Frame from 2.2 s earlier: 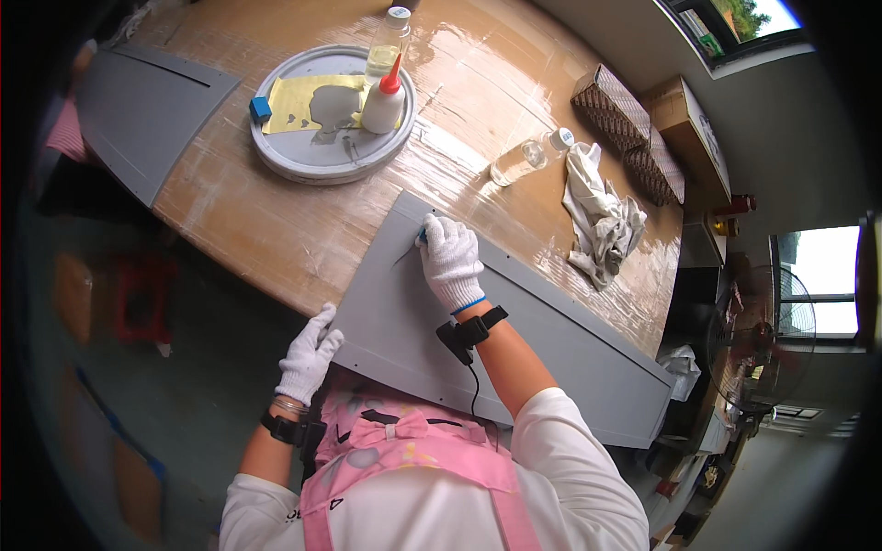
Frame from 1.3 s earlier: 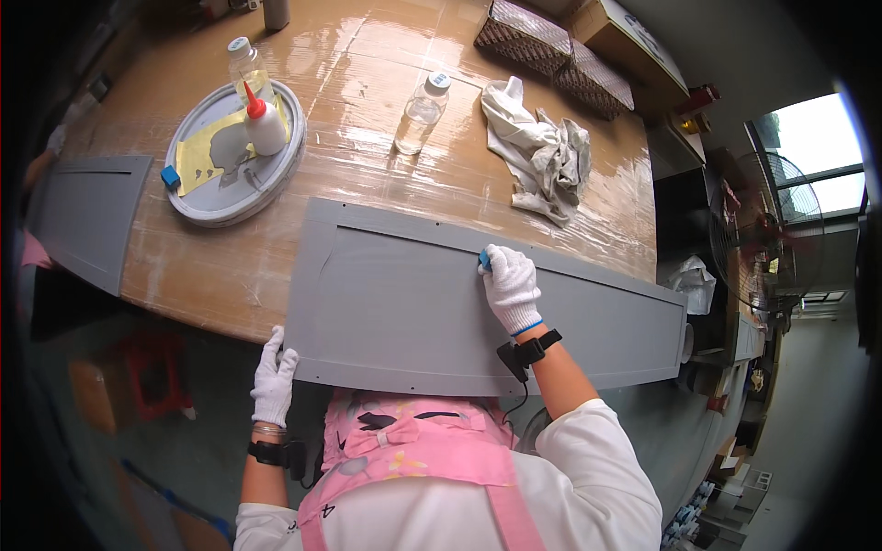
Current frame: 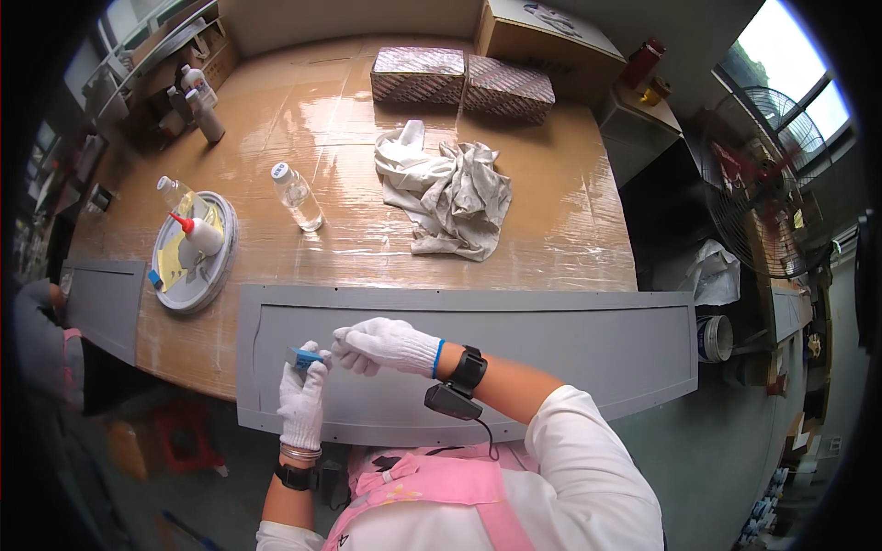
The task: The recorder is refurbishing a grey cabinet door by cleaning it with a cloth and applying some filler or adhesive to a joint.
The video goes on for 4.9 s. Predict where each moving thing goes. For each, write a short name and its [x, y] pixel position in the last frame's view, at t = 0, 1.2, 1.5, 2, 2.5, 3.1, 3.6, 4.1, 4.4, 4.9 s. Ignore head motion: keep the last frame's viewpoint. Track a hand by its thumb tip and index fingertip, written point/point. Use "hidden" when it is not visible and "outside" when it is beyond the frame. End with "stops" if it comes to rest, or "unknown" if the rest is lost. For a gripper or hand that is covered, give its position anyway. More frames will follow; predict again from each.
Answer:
grey cabinet door panel: [475, 355] [546, 372] [568, 354] [562, 354] [568, 353] [578, 359] stops
small blue sanding block: [306, 358] [417, 394] [449, 365] [429, 373] [435, 377] [446, 380] stops
stained white cloth: [466, 200] [631, 371] [608, 361] [662, 380] [672, 365] [676, 343] [675, 340] [686, 408] [686, 391] [627, 371]
left hand: [319, 365]/[312, 349] [435, 399]/[423, 379] [466, 370]/[448, 355] [448, 372]/[420, 363] [450, 377]/[428, 366] [458, 380]/[438, 369] stops
right hand: [343, 318]/[344, 337] [678, 377]/[680, 366] [589, 394]/[594, 382] [653, 391]/[661, 385] [677, 359]/[684, 350] [678, 345]/[682, 333] [677, 342]/[679, 335] [689, 409]/[690, 398] [720, 356]/[713, 351] [622, 367]/[635, 339]

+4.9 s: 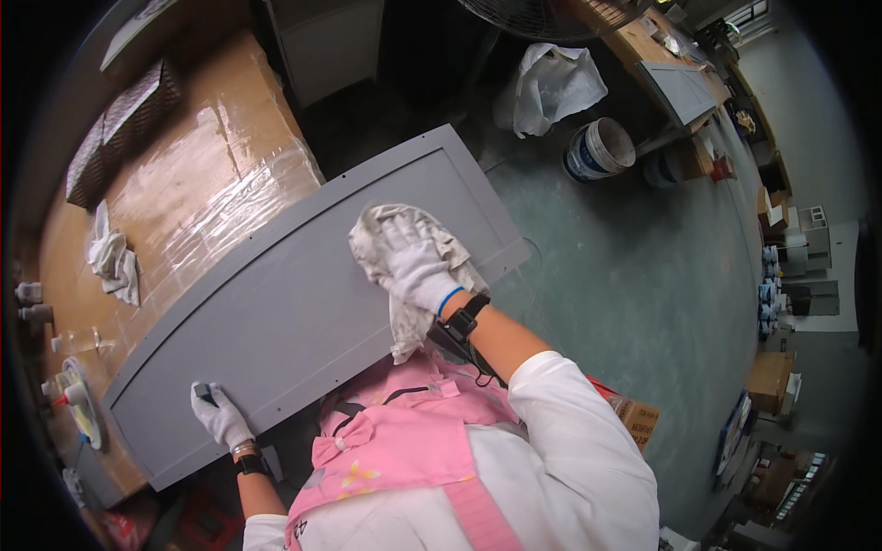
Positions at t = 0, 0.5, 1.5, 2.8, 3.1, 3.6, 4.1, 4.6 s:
grey cabinet door panel: [310, 303] [313, 303] [319, 298] [229, 357] [224, 357] [237, 356] stops
small blue sanding block: [204, 391] [203, 390] [202, 387] [176, 460] [167, 436] stops
stained white cloth: [411, 269] [462, 265] [429, 300] [271, 303] [302, 289] [293, 310] stops
left hand: [210, 385]/[195, 386] [210, 384]/[196, 384] [210, 382]/[195, 383] [181, 454]/[172, 450] [170, 433]/[161, 429] stops
right hand: [377, 277]/[377, 233] [436, 296]/[437, 259] [418, 321]/[418, 298] [258, 277]/[246, 239] [299, 250]/[295, 213] [246, 259]/[257, 245] [247, 253]/[258, 247] [248, 250]/[260, 242]

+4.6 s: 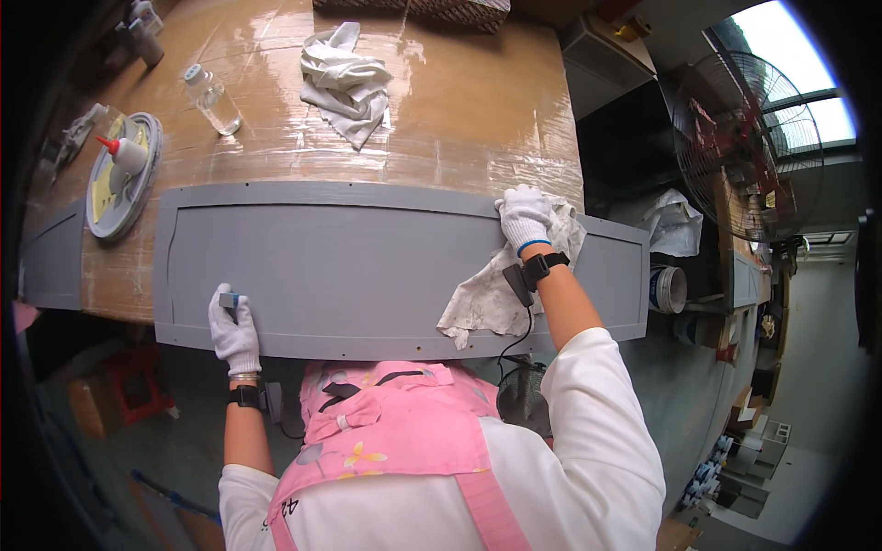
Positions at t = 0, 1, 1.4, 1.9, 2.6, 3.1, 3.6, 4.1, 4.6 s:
grey cabinet door panel: [402, 271] [402, 271] [402, 271] [401, 271] [402, 272] [400, 270] [406, 276] [362, 276] [303, 263]
small blue sanding block: [230, 300] [232, 298] [232, 298] [232, 299] [231, 299] [231, 300] [228, 304] [238, 301] [174, 339]
stained white cloth: [504, 275] [505, 272] [504, 274] [503, 273] [502, 274] [505, 277] [451, 269] [486, 294] [353, 283]
right hand: [499, 204]/[508, 205] [495, 209]/[501, 207] [496, 206]/[501, 205] [498, 206]/[505, 205] [495, 208]/[499, 207] [515, 202]/[525, 187] [417, 242]/[419, 206] [494, 261]/[528, 239] [331, 241]/[345, 193]

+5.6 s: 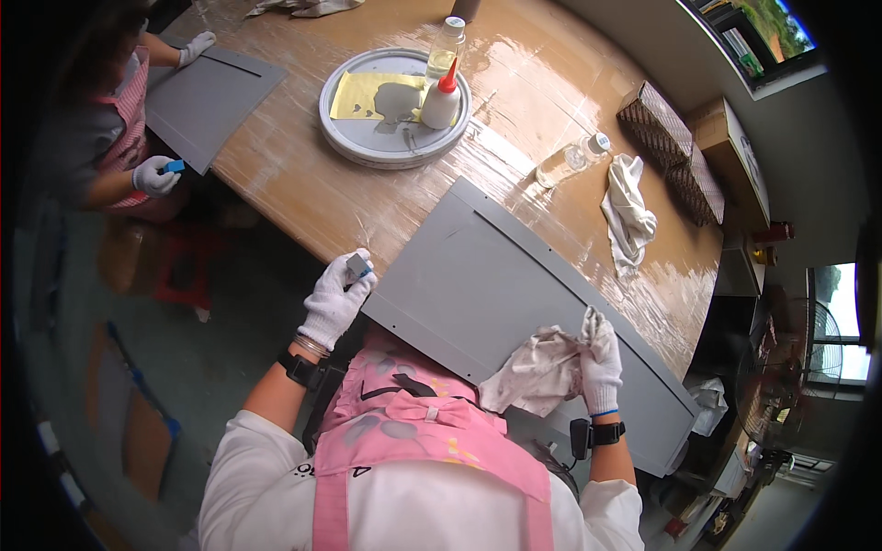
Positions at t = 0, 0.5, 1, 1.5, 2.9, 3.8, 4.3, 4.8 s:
small blue sanding block: [360, 266] [411, 251] [449, 253] [471, 130] [456, 118] [444, 122] stops
stained white cloth: [544, 369] [650, 285] stops
left hand: [369, 278]/[363, 255] [420, 267]/[407, 255] [447, 275]/[429, 248] [333, 311]/[315, 294] [305, 352]/[291, 343] [300, 346]/[292, 341] unknown
right hand: [584, 342]/[597, 318] [580, 256]/[585, 242] [447, 260]/[434, 255] [457, 133]/[472, 140] [459, 123]/[477, 121] [450, 100]/[473, 93] stops

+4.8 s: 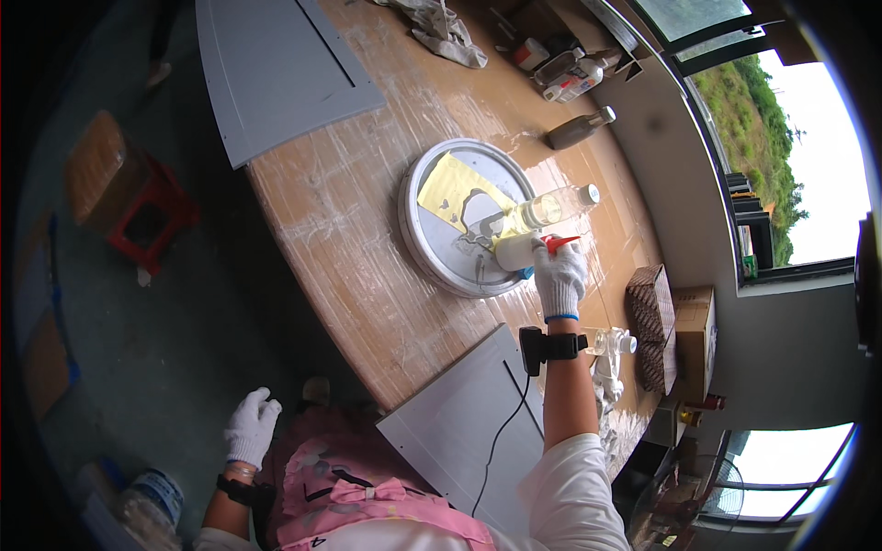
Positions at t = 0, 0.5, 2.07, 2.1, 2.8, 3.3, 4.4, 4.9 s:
left hand: [275, 405]/[262, 391] [276, 357]/[264, 339] [431, 172]/[423, 169] [431, 172]/[423, 169] [430, 173]/[419, 165] [429, 171]/[419, 163] [370, 171]/[368, 156] [370, 406]/[387, 362]
right hand: [536, 242]/[550, 244] [528, 241]/[544, 242] [528, 254]/[547, 246] [528, 253]/[547, 246] [527, 253]/[547, 246] [526, 251]/[547, 246] [516, 365]/[516, 365] [479, 506]/[457, 514]

